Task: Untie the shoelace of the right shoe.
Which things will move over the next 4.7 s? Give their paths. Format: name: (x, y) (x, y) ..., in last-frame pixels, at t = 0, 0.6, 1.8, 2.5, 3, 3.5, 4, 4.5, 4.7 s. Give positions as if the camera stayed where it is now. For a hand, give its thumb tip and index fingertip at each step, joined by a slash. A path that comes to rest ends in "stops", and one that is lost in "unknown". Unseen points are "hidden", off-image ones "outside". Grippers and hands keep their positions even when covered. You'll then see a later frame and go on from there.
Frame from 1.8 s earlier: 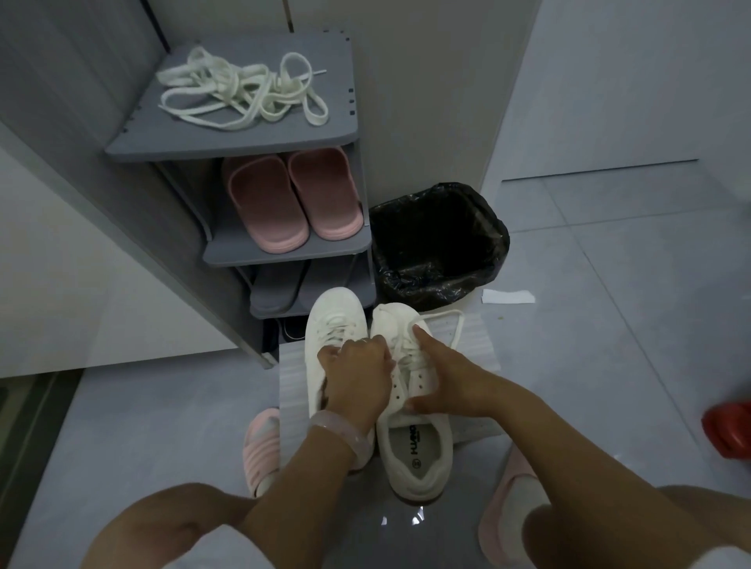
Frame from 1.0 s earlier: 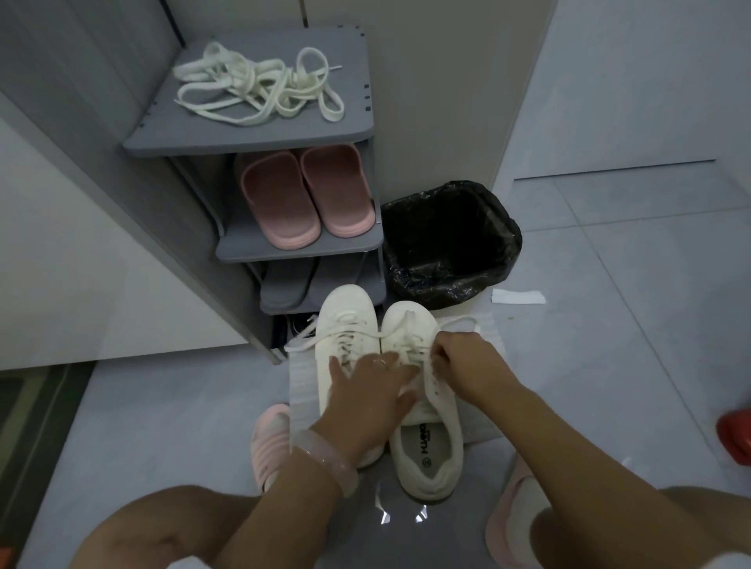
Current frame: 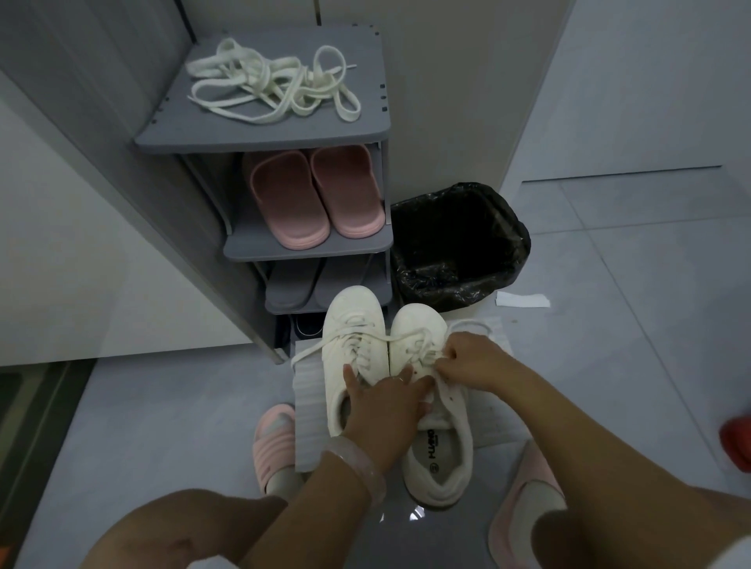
white shoelace: (420, 347) (436, 346) (440, 346) (433, 349) (426, 350) (435, 344) (439, 343) (428, 347) (421, 346)
left hand: (425, 392)/(432, 369) (427, 394)/(437, 369) (420, 397)/(436, 366) (420, 398)/(430, 367) (421, 397)/(431, 367) (405, 344)/(409, 331) (426, 350)/(414, 347) (392, 295)/(408, 320) (392, 320)/(396, 330)
right hand: (438, 358)/(453, 364) (463, 323)/(471, 341) (454, 308)/(465, 308) (484, 297)/(477, 298) (452, 326)/(449, 325) (461, 330)/(461, 311) (414, 386)/(433, 323) (413, 388)/(434, 328) (413, 385)/(438, 322)

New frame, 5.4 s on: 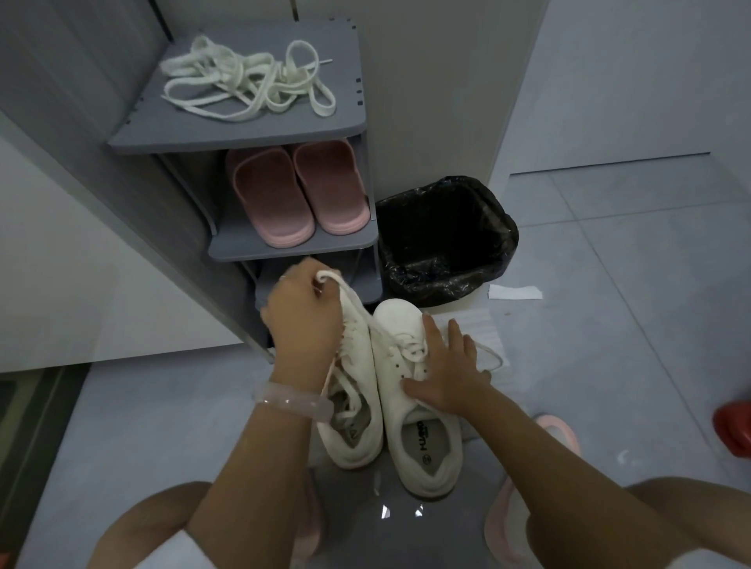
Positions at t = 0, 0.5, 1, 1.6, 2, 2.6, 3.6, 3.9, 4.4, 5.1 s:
white shoelace: (393, 336) (402, 336) (343, 336) (401, 342) (416, 327) (416, 327) (427, 344) (422, 349) (458, 322) (403, 336)
left hand: (325, 274)/(330, 275) (370, 310)/(371, 319) (262, 230)/(268, 231) (410, 395)/(413, 357) (414, 395)/(413, 370) (391, 300)/(402, 321) (419, 367)/(416, 376) (403, 366)/(408, 364) (405, 371)/(409, 380) (371, 308)/(386, 326)
right hand: (401, 381)/(427, 310) (400, 380)/(428, 311) (398, 378)/(411, 319) (416, 334)/(412, 328) (465, 233)/(456, 233) (408, 310)/(395, 276) (454, 297)/(441, 290) (442, 333)/(437, 330) (596, 208)/(581, 196) (415, 356)/(402, 324)

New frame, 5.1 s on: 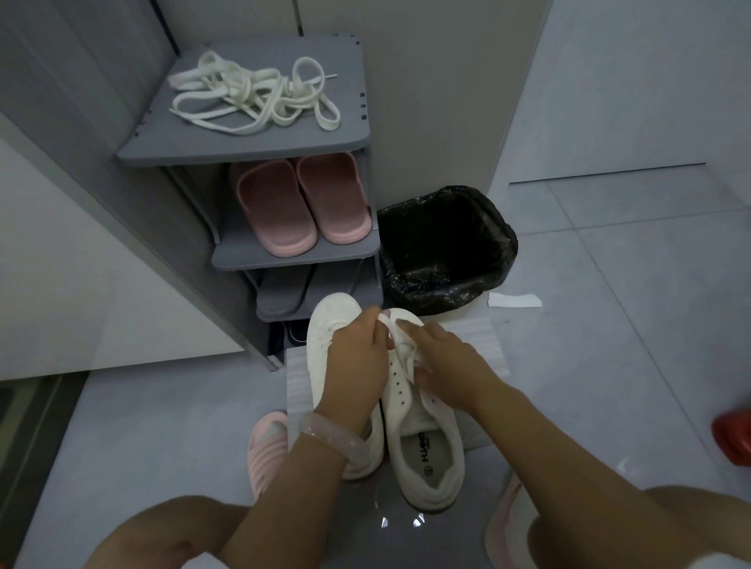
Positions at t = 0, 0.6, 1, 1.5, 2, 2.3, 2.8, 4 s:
white shoelace: (404, 346) (406, 343) (435, 330) (436, 345) (401, 346) (415, 364) (399, 338) (409, 322)
left hand: (372, 317)/(387, 336) (375, 351)/(370, 342) (374, 344)/(374, 349) (377, 349)/(382, 354) (344, 289)/(361, 290) (383, 345)/(381, 342) (375, 304)/(389, 316) (406, 325)/(412, 315)
right hand: (415, 366)/(402, 333) (430, 335)/(426, 338) (527, 245)/(503, 245) (453, 264)/(443, 265) (407, 382)/(413, 328) (410, 381)/(413, 328) (408, 380)/(415, 326) (414, 306)/(397, 294)

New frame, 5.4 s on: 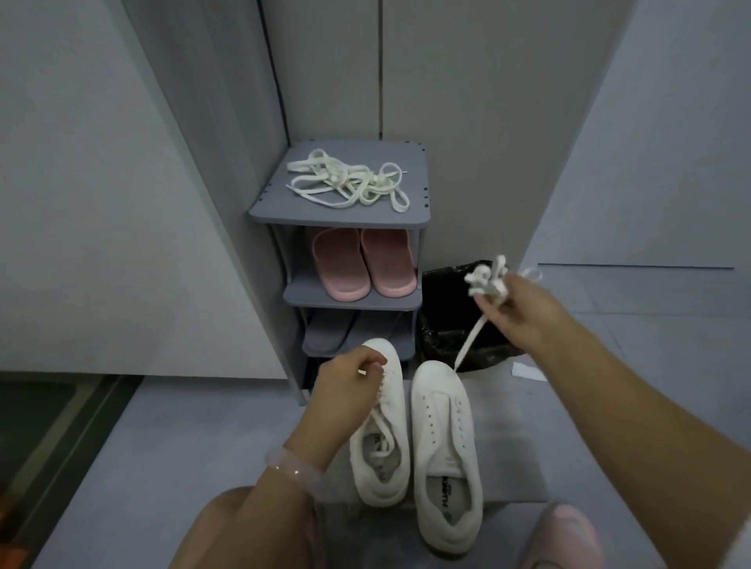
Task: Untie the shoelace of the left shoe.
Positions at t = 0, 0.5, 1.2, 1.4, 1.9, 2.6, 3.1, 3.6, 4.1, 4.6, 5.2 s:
white sneaker: (445, 454) (445, 456) (503, 451) (501, 452) (508, 444) stops
white sneaker: (380, 424) (377, 422) (407, 432) (420, 441) (420, 440) (421, 442) (415, 436) stops
white shoelace: (488, 285) (460, 336) stops
white shoelace: (380, 417) (380, 417) (380, 417) (380, 417) (424, 417) (427, 420) (421, 409) (414, 405) (416, 403) (411, 401) (412, 398)
left hand: (368, 359)/(381, 357) (366, 436)/(354, 422) (396, 457)/(387, 419) (406, 462)/(399, 423) (410, 407)/(405, 410) (401, 397)/(398, 403) (368, 395)/(373, 394) (377, 397)/(378, 390) (400, 402)/(392, 403) (393, 400)/(389, 414) (334, 380)/(343, 384)
right hand: (500, 271)/(490, 268) (449, 457)/(459, 402) (527, 453)/(524, 405) (492, 432)/(482, 394) (436, 412)/(436, 410) (443, 400)/(445, 407) (450, 403)/(448, 399) (450, 412)/(444, 405) (424, 416)/(427, 412) (437, 414)/(438, 406) (472, 376)/(467, 379)

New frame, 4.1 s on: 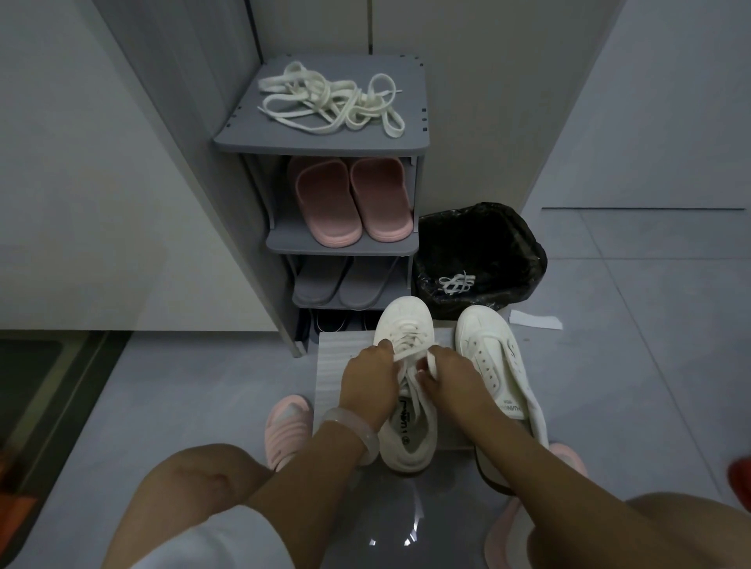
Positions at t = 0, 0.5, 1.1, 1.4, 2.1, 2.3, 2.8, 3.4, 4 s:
white shoelace: (411, 352) (405, 349) (405, 346) (407, 345) (411, 348) (409, 345) stops
left hand: (394, 351)/(386, 353) (386, 350)/(383, 363) (323, 330)/(332, 334) (378, 342)/(373, 345) (401, 359)/(396, 350) (396, 352)/(394, 352) (394, 350)/(390, 352) (389, 338)/(385, 332) (390, 333)/(385, 342)
right hand: (419, 365)/(422, 360) (433, 362)/(433, 355) (471, 322)/(465, 325) (432, 339)/(442, 337) (446, 357)/(449, 359) (431, 343)/(435, 355) (415, 357)/(416, 355) (420, 345)/(422, 332) (434, 337)/(437, 345)

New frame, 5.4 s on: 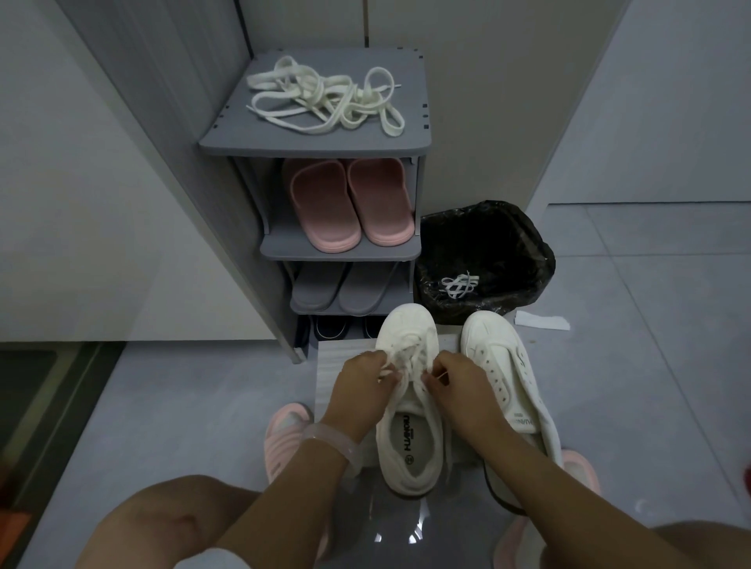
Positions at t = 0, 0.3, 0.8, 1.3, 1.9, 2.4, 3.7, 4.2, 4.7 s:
left hand: (396, 367)/(385, 381) (349, 336)/(351, 341) (397, 356)/(395, 363) (373, 350)/(368, 353) (377, 360)/(374, 357) (367, 372)/(372, 338) (400, 363)/(398, 365) (386, 336)/(385, 344) (376, 346)/(379, 354)
right hand: (424, 371)/(432, 377) (478, 325)/(472, 336) (424, 368)/(434, 379) (456, 343)/(457, 361) (471, 330)/(467, 340) (448, 344)/(447, 320) (429, 363)/(431, 367) (439, 350)/(437, 351) (443, 341)/(444, 347)

